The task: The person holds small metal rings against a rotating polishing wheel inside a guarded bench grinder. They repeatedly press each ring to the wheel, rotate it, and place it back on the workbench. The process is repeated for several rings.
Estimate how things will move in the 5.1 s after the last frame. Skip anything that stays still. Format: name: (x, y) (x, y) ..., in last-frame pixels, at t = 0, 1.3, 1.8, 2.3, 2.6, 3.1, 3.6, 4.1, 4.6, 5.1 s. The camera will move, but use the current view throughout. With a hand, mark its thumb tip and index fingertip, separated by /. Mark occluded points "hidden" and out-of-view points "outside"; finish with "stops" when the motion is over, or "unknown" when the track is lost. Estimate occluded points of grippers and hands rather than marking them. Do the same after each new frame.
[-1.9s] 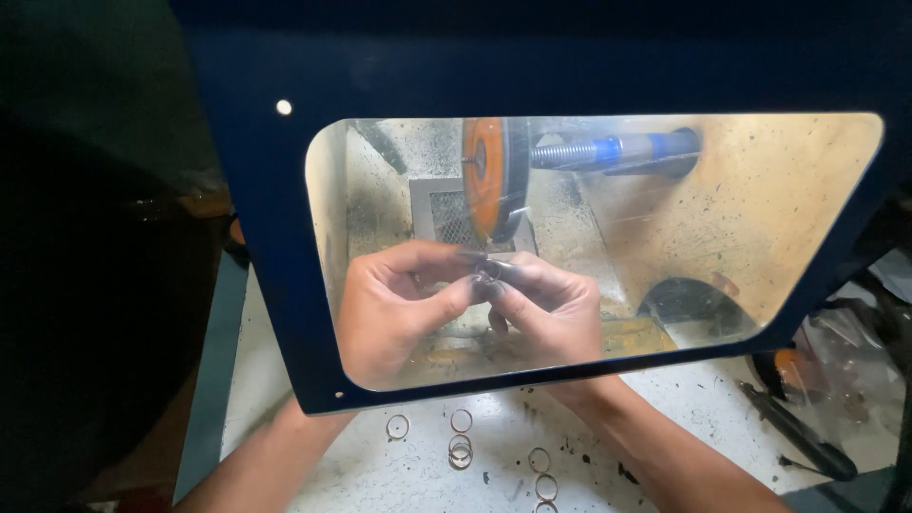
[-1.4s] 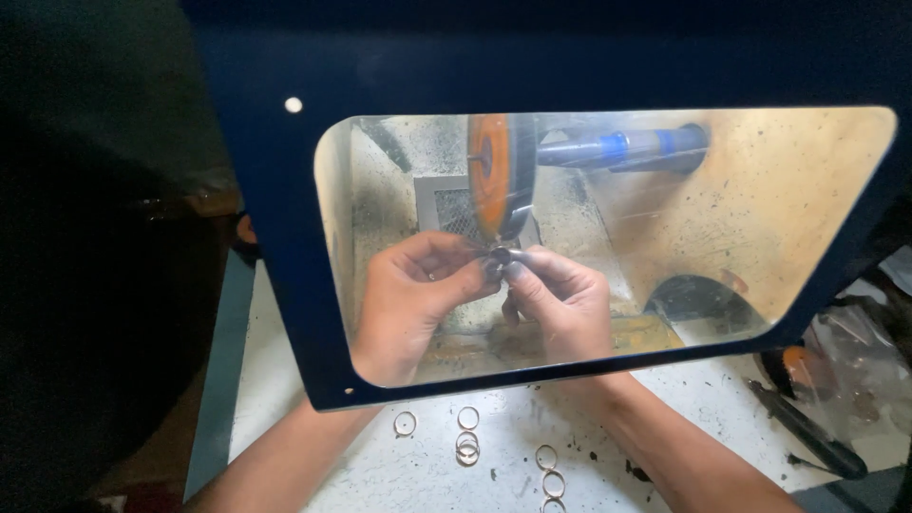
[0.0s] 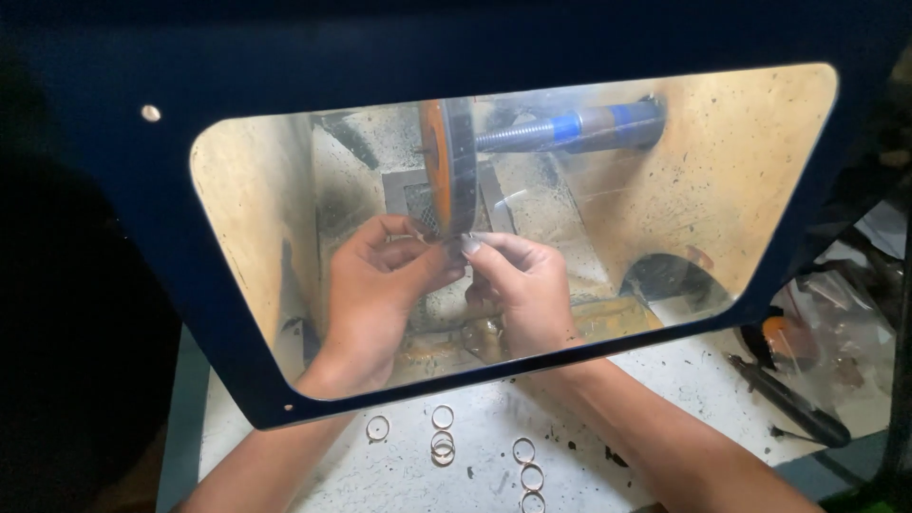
small metal ring: (456, 242) (451, 275) (455, 269) (441, 240) (435, 241) (449, 265) (447, 244) (450, 262) (455, 252) (437, 241)
left hand: (460, 249)/(439, 233) (448, 295)/(441, 252) (453, 290)/(443, 258) (446, 244)/(434, 231) (444, 253)/(427, 228) (450, 275)/(438, 258) (443, 243)/(428, 224) (445, 279)/(428, 229) (453, 262)/(442, 255) (438, 252)/(420, 221)
right hand: (456, 251)/(450, 242) (458, 279)/(446, 263) (462, 269)/(444, 258) (451, 250)/(439, 234) (434, 262)/(427, 241) (458, 271)/(444, 258) (450, 252)/(444, 239) (448, 275)/(443, 254) (466, 260)/(455, 244) (437, 257)/(434, 238)

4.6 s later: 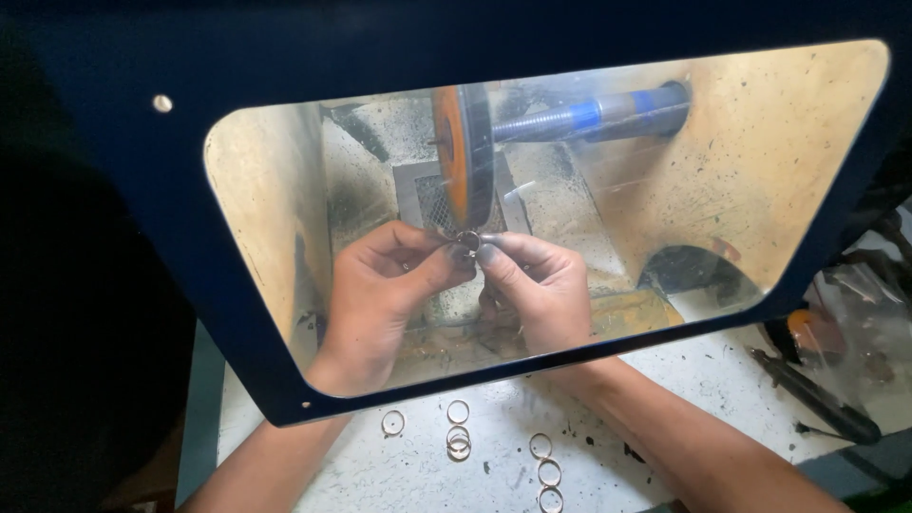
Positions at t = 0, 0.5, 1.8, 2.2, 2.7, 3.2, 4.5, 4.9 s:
small metal ring: (469, 244) (451, 233) (456, 249) (463, 250) (459, 237) (466, 238) (469, 243) (457, 237)
left hand: (467, 254)/(455, 247) (452, 244)/(433, 213) (458, 261)/(446, 237) (468, 260)/(456, 243) (468, 237)/(461, 228) (466, 240)/(454, 223) (474, 245)/(463, 236) (452, 239)/(441, 223)
right hand: (480, 252)/(469, 236) (450, 249)/(447, 230) (458, 263)/(468, 237) (465, 252)/(466, 242) (463, 237)/(455, 228) (462, 246)/(456, 229) (476, 245)/(463, 236) (452, 242)/(440, 236)

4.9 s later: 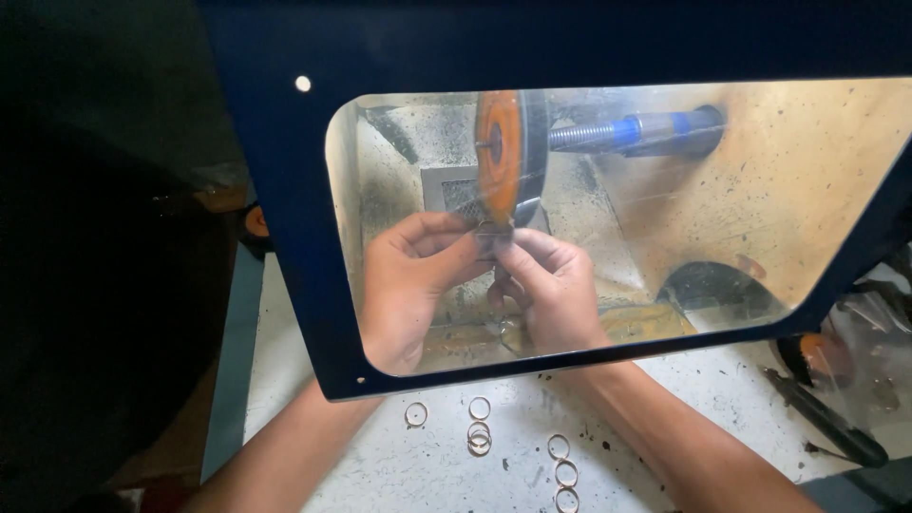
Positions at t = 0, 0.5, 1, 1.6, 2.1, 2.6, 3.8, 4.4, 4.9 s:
left hand: (494, 235)/(480, 220) (514, 259)/(497, 245) (492, 232)/(483, 224) (504, 247)/(494, 237) (494, 250)/(481, 226) (503, 239)/(493, 236) (495, 249)/(488, 238) (500, 245)/(487, 230) (498, 238)/(488, 234)
right hand: (490, 240)/(475, 234) (513, 257)/(496, 248) (492, 237)/(480, 235) (505, 243)/(492, 235) (486, 257)/(482, 243) (506, 242)/(493, 234) (501, 264)/(496, 246) (482, 262)/(478, 243) (503, 242)/(491, 232)

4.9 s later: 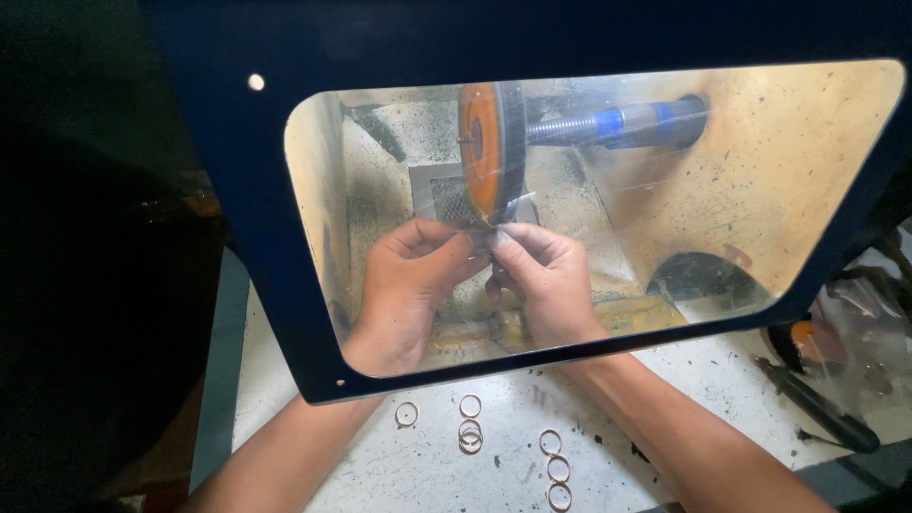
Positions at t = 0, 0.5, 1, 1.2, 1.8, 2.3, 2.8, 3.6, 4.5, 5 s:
left hand: (483, 235)/(473, 231) (490, 251)/(477, 241) (482, 242)/(472, 224) (488, 252)/(476, 235) (486, 253)/(471, 229) (483, 234)/(472, 225) (485, 255)/(472, 248) (488, 247)/(475, 240) (484, 237)/(474, 227) (487, 249)/(478, 235)
right hand: (490, 238)/(478, 229) (491, 257)/(483, 242) (467, 255)/(466, 234) (489, 253)/(484, 237) (478, 260)/(473, 242) (485, 240)/(476, 230) (498, 253)/(486, 239) (488, 244)/(481, 233) (484, 239)/(479, 230) (498, 245)/(488, 232)

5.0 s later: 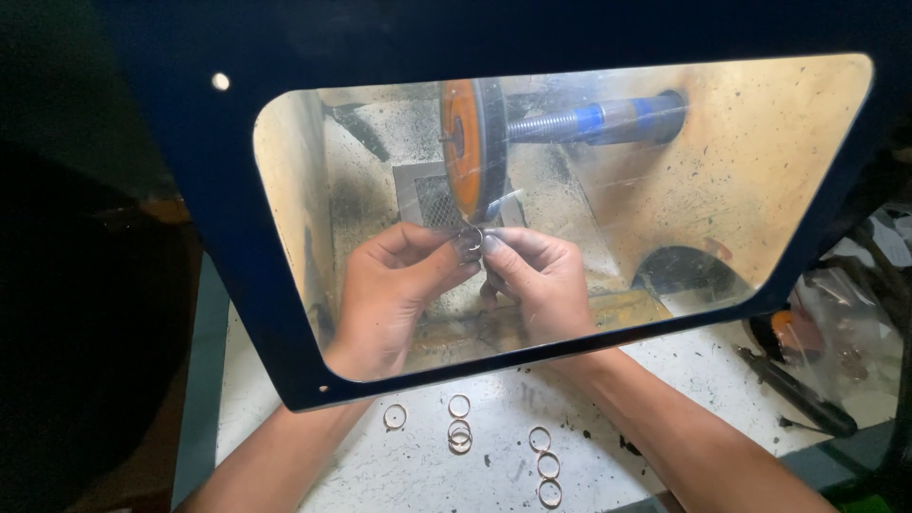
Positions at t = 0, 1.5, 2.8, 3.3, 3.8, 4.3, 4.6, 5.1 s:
right hand: (482, 244)/(472, 231) (475, 235)/(465, 226) (476, 251)/(469, 237) (471, 256)/(464, 239) (469, 239)/(459, 228) (483, 239)/(471, 230) (463, 256)/(460, 234) (475, 239)/(462, 232)

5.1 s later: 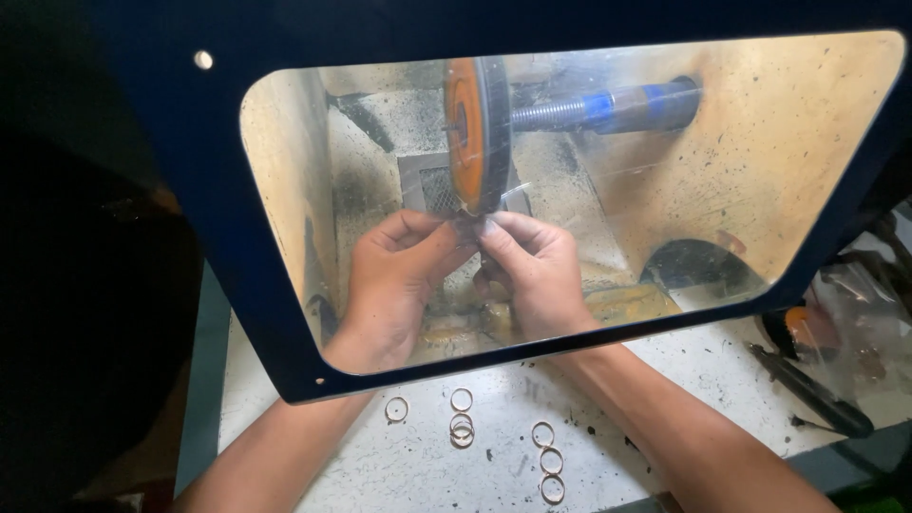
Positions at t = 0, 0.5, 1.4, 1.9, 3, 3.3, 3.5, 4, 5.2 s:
left hand: (467, 224)/(461, 224) (475, 243)/(463, 235) (468, 229)/(459, 231) (469, 228)/(454, 210) (471, 240)/(458, 240) (467, 227)/(456, 225) (470, 243)/(459, 230) (460, 231)/(448, 228) (467, 228)/(459, 229)
right hand: (479, 230)/(466, 223) (485, 245)/(476, 231) (474, 233)/(464, 217) (469, 227)/(462, 211) (476, 241)/(464, 228) (469, 229)/(460, 214) (471, 253)/(465, 232) (464, 237)/(457, 217) (479, 229)/(464, 223)

